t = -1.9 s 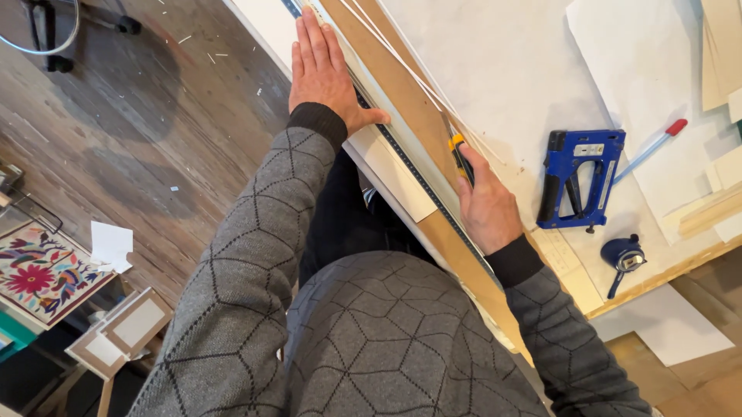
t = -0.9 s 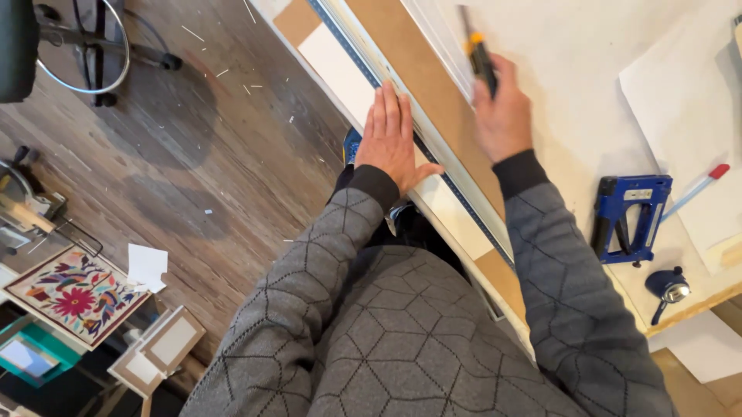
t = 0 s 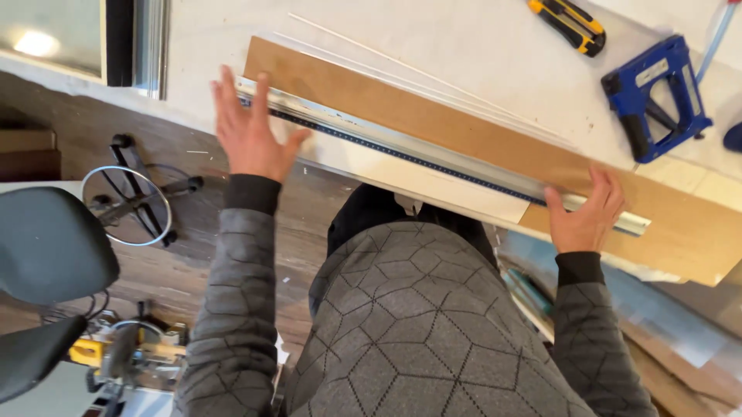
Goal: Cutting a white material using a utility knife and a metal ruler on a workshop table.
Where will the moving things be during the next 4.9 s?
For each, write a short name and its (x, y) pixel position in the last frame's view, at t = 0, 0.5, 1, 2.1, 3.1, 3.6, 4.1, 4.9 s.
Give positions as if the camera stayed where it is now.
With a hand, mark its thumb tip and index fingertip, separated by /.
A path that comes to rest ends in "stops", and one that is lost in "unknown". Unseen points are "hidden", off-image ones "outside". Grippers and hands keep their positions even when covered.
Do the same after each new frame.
long metal ruler: (423, 154) (445, 160) (449, 158) (454, 159) (456, 154) (450, 155) (447, 152) (442, 152)
thin white strip: (420, 88) (420, 88) (420, 88) (420, 88) (420, 88) (424, 81) (419, 80) (434, 55)
left hand: (308, 136)/(266, 79) (301, 144)/(274, 90) (302, 139)/(270, 85) (302, 139)/(249, 77) stops
right hand: (549, 193)/(589, 172) (535, 205)/(571, 189) (539, 203)/(572, 186) (539, 205)/(573, 188) (517, 120)/(523, 113) (481, 85)/(491, 80) (475, 99)/(481, 101) (462, 111)/(474, 107)

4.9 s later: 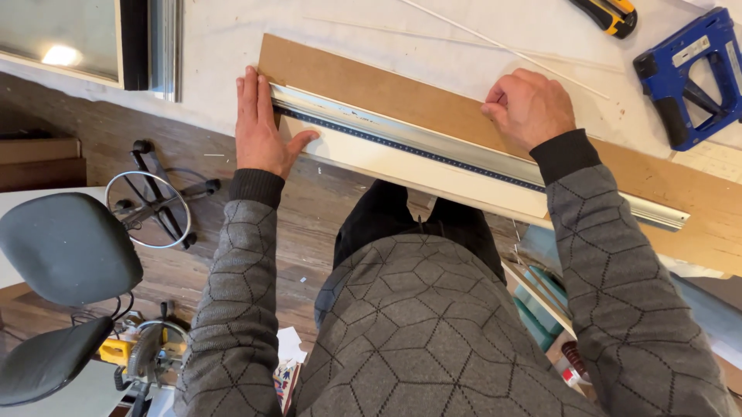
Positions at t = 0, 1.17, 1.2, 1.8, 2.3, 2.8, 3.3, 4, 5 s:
long metal ruler: (461, 154) (435, 161) (436, 162) (440, 164) (442, 163) (448, 158) (456, 168) (462, 160) (469, 166)
left hand: (314, 139)/(259, 76) (149, 109)/(120, 87) (148, 109)/(120, 86) (140, 119)/(101, 93) (140, 104)/(115, 97) (137, 93)/(111, 98) (125, 83)/(92, 78) (152, 97)/(127, 93) (347, 151)/(335, 118)
right hand: (484, 111)/(497, 107) (502, 173)/(510, 175) (502, 175)/(511, 176) (512, 180)/(520, 185) (514, 180)/(522, 185) (517, 179)/(524, 180) (510, 189)/(516, 187) (522, 195)/(528, 194) (578, 222)/(608, 203)

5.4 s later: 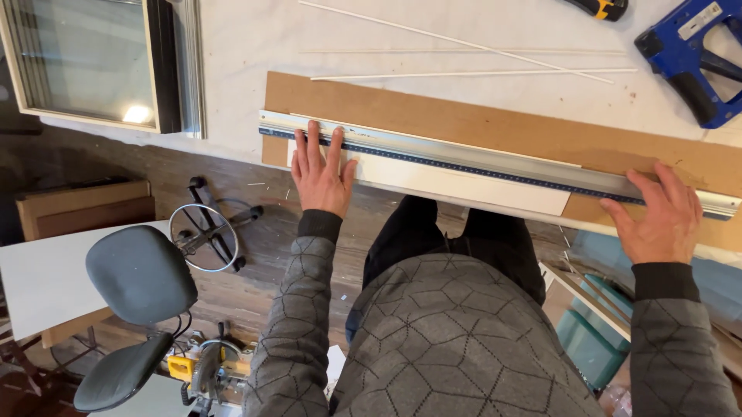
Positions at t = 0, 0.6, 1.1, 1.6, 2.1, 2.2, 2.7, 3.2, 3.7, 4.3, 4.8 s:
long metal ruler: (470, 159) (476, 158) (472, 155) (470, 155) (469, 158) (466, 158) (463, 161) (452, 157) (451, 157) (452, 158) (470, 161)
thin white strip: (458, 51) (458, 51) (458, 51) (448, 48) stops
left hand: (354, 162)/(339, 130) (355, 160)/(340, 129) (355, 159)/(340, 128) (355, 160)/(339, 129) (353, 161)/(339, 130) (353, 161)/(338, 130) (351, 164)/(336, 132) (344, 162)/(328, 130) (339, 162)/(323, 130) (339, 163)/(323, 132) (363, 164)/(345, 133)
right hand: (607, 207)/(635, 188) (548, 104)/(563, 70) (522, 85)/(520, 59) (519, 86)/(519, 55) (525, 130)/(536, 117) (538, 158)/(554, 142) (597, 209)/(619, 188) (583, 202)/(605, 174) (582, 200)/(603, 170) (584, 198)/(606, 168) (611, 211)/(634, 190)

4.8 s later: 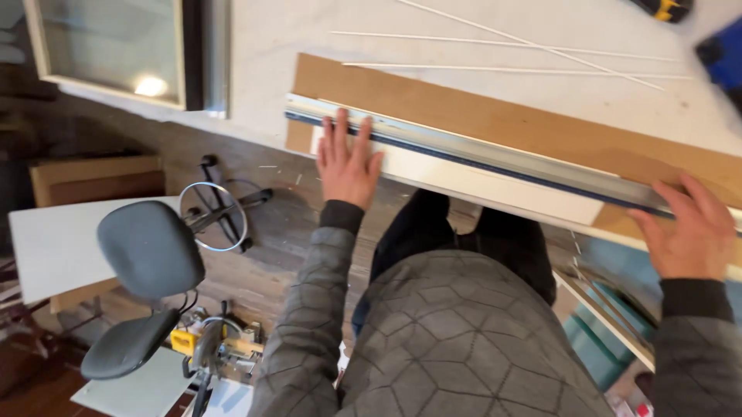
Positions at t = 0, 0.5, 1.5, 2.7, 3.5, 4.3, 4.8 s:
yellow and black utility knife: (662, 7) (662, 7) (662, 7) outside (315, 80) (250, 113) (250, 113)
long metal ruler: (493, 156) (491, 157) (482, 149) (444, 156) (427, 146) (420, 144) (418, 146)
left hand: (380, 152)/(366, 118) (380, 155)/(365, 122) (389, 152)/(375, 128) (439, 156)/(354, 129) (440, 144)/(352, 117) stops
right hand: (633, 218)/(661, 198) (640, 215)/(666, 193) (569, 195)/(572, 172) outside (374, 72)/(351, 35) (313, 100)/(287, 83) (316, 102)/(290, 90)

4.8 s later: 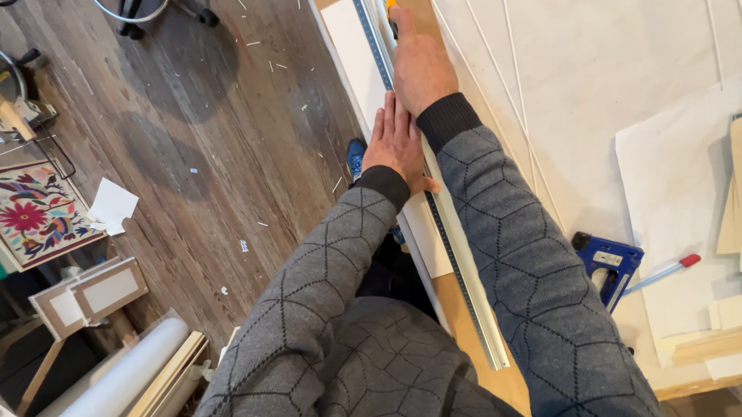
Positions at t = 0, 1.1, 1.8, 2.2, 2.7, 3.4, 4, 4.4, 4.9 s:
yellow and black utility knife: (393, 15) (462, 204) (483, 270) (490, 289) (495, 299) (491, 208) (404, 28) (398, 20) (400, 23)
long metal ruler: (429, 180) (436, 196) (440, 194) (440, 192) (439, 191) (438, 188) (433, 179) stops
right hand: (405, 52)/(401, 14) (465, 233)/(468, 205) (484, 302)/(489, 274) (493, 320)/(496, 295) (499, 331)/(501, 305) (490, 237)/(498, 208) (408, 59)/(413, 19) stops

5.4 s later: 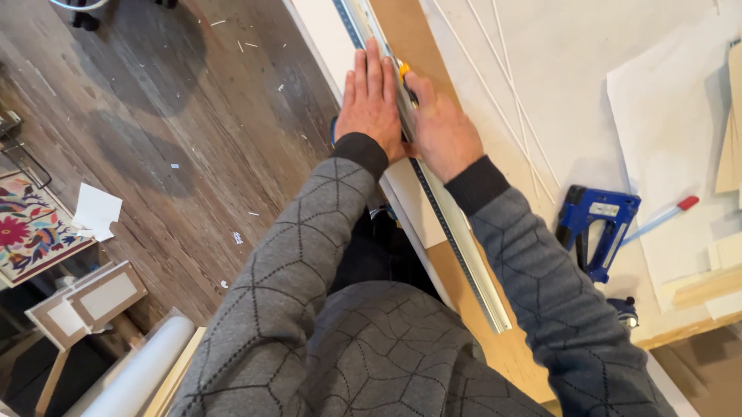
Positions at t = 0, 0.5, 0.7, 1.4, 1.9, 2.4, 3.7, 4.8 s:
yellow and black utility knife: (407, 80) (450, 176) (464, 202) (483, 245) (491, 265) (488, 199) (368, 8) (479, 240)
right hand: (413, 114)/(414, 77) (455, 209)/(455, 179) (468, 235)/(467, 206) (489, 276)/(487, 250) (501, 299)/(497, 269) (486, 226)/(493, 194) (378, 43)/(379, 12) (486, 272)/(485, 243)

